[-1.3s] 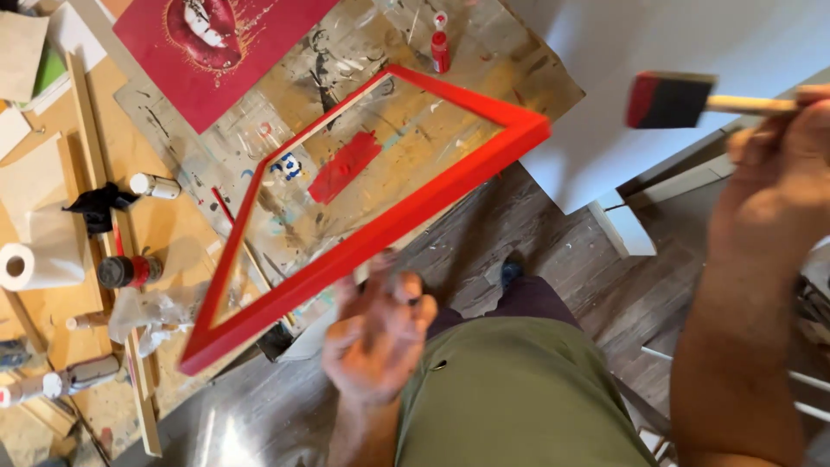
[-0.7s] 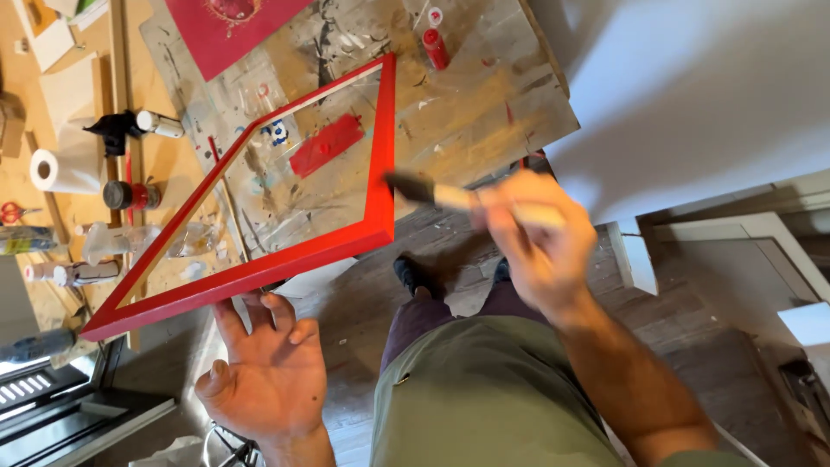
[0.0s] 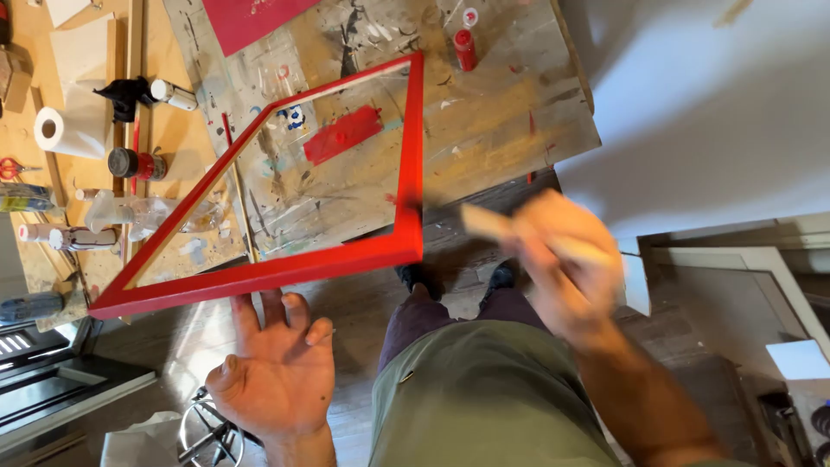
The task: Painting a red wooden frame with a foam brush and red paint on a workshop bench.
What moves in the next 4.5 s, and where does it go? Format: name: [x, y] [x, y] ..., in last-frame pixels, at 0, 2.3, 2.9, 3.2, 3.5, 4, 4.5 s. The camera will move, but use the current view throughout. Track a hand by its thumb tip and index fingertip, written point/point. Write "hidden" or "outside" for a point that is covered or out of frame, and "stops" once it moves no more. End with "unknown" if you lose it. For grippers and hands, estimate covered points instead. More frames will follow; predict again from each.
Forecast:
red wooden frame: [292, 192] [202, 194] [189, 104] [231, 73] [266, 63] [306, 70] [345, 115]
foam brush with wooden handle: [490, 223] [437, 200] outside outside [495, 1] outside hidden
small red paint bottle: [464, 49] [464, 49] [464, 49] [464, 49] [466, 51] [580, 15] outside
left hand: [232, 362]/[239, 293] [72, 215]/[67, 199] [154, 197]/[132, 191] [197, 168]/[175, 167] [228, 154]/[206, 157] [291, 153]/[271, 149] [364, 204]/[356, 196]
right hand: [535, 230]/[525, 247] [440, 248]/[450, 200] outside [512, 23]/[525, 8] [443, 57]/[479, 17] [557, 15]/outside [421, 7]/outside

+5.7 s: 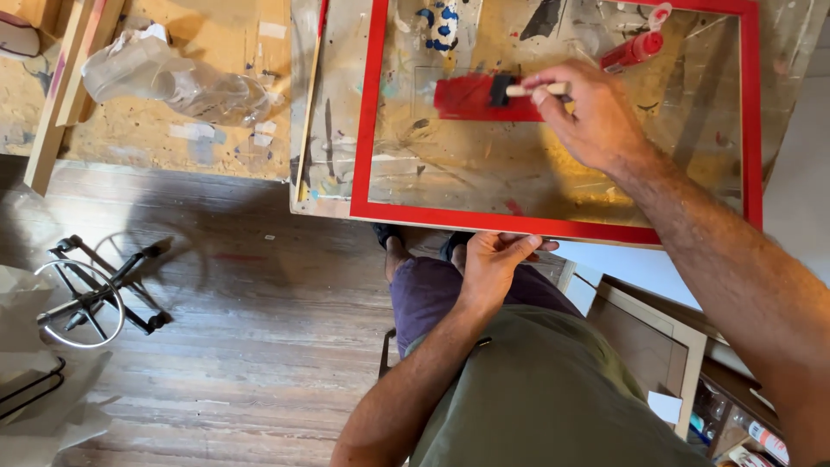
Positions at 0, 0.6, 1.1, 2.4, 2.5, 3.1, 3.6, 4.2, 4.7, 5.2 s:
red wooden frame: [560, 110] [596, 124] [650, 125] [679, 126] [671, 128] [663, 132] [656, 136] [672, 131] [667, 132] [644, 118]
foam brush with wooden handle: [525, 91] [716, 131] outside [774, 262] [775, 298] outside outside outside outside outside
left hand: [539, 236]/[541, 239] [551, 238]/[555, 231] [563, 214]/[586, 211] [574, 206]/[591, 195] [570, 205]/[587, 194] [580, 207]/[593, 209] [578, 210]/[594, 215] [576, 214]/[593, 217] [563, 220]/[596, 211] [545, 221]/[571, 167]
right hand: [539, 92]/[535, 85] [801, 120]/[765, 127] [829, 362]/outside [811, 293]/[803, 318] [788, 301]/[806, 314] outside outside outside outside outside/[808, 319]

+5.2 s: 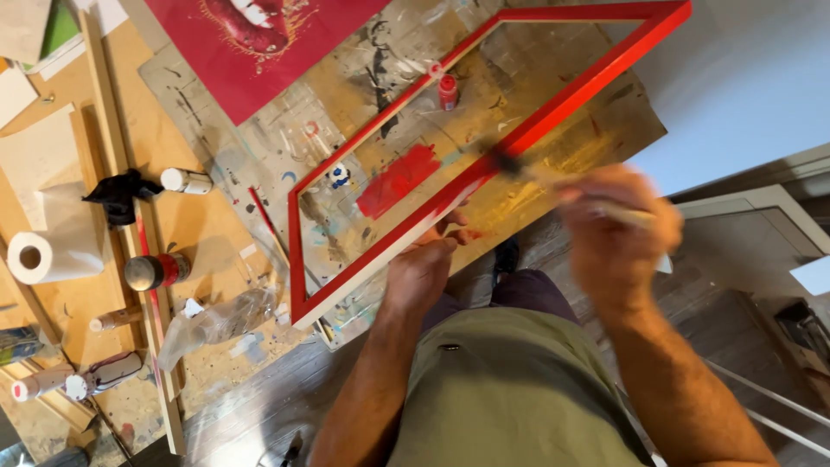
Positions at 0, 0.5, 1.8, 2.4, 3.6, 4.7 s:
red wooden frame: [454, 140] [444, 134] [419, 163] [414, 174] [418, 182] [419, 192]
foam brush with wooden handle: [558, 184] [565, 191] [437, 274] [439, 278] [401, 313] [325, 350]
left hand: [458, 242]/[441, 199] [457, 241]/[446, 192] [463, 235]/[473, 200] [479, 272]/[476, 220] [474, 272]/[486, 222] [479, 282]/[485, 228]
right hand: [603, 212]/[565, 207] [533, 215]/[535, 228] [470, 264]/[468, 274] [451, 271]/[453, 277] [403, 322]/[419, 316] [339, 353]/[353, 346]

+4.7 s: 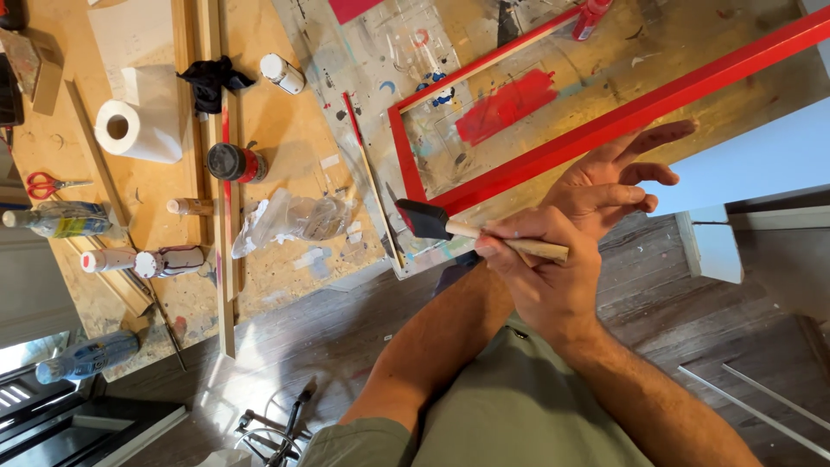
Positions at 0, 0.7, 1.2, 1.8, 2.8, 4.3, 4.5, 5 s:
foam brush with wooden handle: [473, 232] [518, 229] [508, 239] [486, 261] [479, 268] [469, 264] [496, 278] [475, 281]
right hand: [490, 237]/[507, 232] [528, 234]/[527, 227] [511, 243]/[507, 237] [496, 265]/[482, 259] [495, 276]/[479, 270] [478, 277]/[472, 276] [500, 280]/[491, 283] [486, 285]/[473, 284]

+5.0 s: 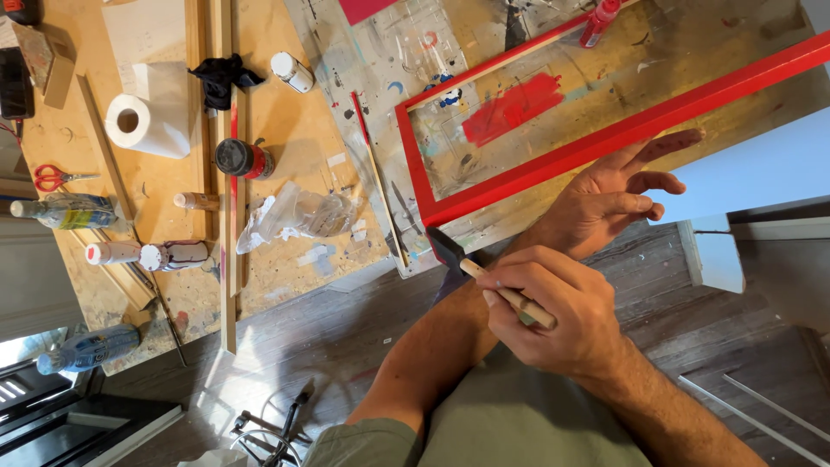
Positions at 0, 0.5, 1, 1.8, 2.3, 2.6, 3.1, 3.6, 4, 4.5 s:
red wooden frame: [600, 80] [599, 76] [616, 79] [632, 95] [660, 87] [655, 94] [603, 117] [594, 113] [575, 86] [570, 85]
foam brush with wooden handle: [484, 275] [481, 276] [579, 247] [745, 196] [813, 204] outside [814, 141] [763, 145] [786, 82] [767, 76]
left hand: [650, 203]/[672, 128] [648, 202]/[675, 130] [645, 207]/[663, 118] [641, 215]/[636, 142] [659, 223]/[645, 149] [660, 227]/[655, 165] [556, 239]/[562, 206] [389, 213]/[417, 199] [396, 178]/[424, 159] [413, 174]/[436, 156]
right hand: [494, 280]/[482, 278] [492, 283]/[479, 282] [614, 236]/[592, 238] [764, 211]/[752, 194] outside outside outside [795, 158]/[795, 151] [828, 89]/[820, 92] [801, 88]/[803, 85]

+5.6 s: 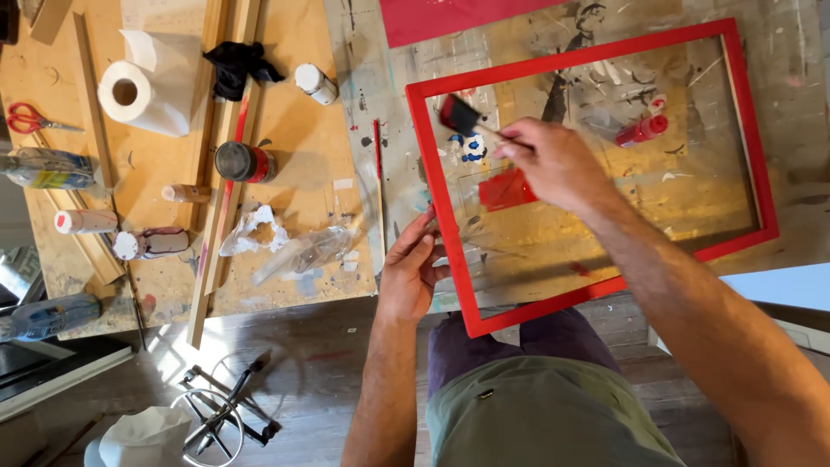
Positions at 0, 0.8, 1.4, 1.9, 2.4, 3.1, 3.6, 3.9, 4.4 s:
red wooden frame: [597, 171] [588, 166] [576, 170] [576, 162] [584, 166] [577, 158] [571, 156] [566, 164] [573, 161]
foam brush with wooden handle: [490, 134] [452, 94] [436, 192] [462, 353] [718, 290] [811, 281] outside [806, 152] hidden
left hand: [430, 240]/[430, 212] [427, 238]/[428, 208] [426, 236]/[425, 206] [427, 227]/[425, 194] [426, 227]/[424, 191] [423, 230]/[417, 198] [421, 230]/[417, 199] [421, 234]/[418, 203] [414, 236]/[412, 205]
right hand: [502, 156]/[501, 143] [461, 108]/[465, 105] [456, 205]/[467, 212] [485, 366]/[464, 357] [716, 293]/[717, 296] [792, 280]/[779, 270] outside [814, 141]/[812, 145] outside/[716, 8]

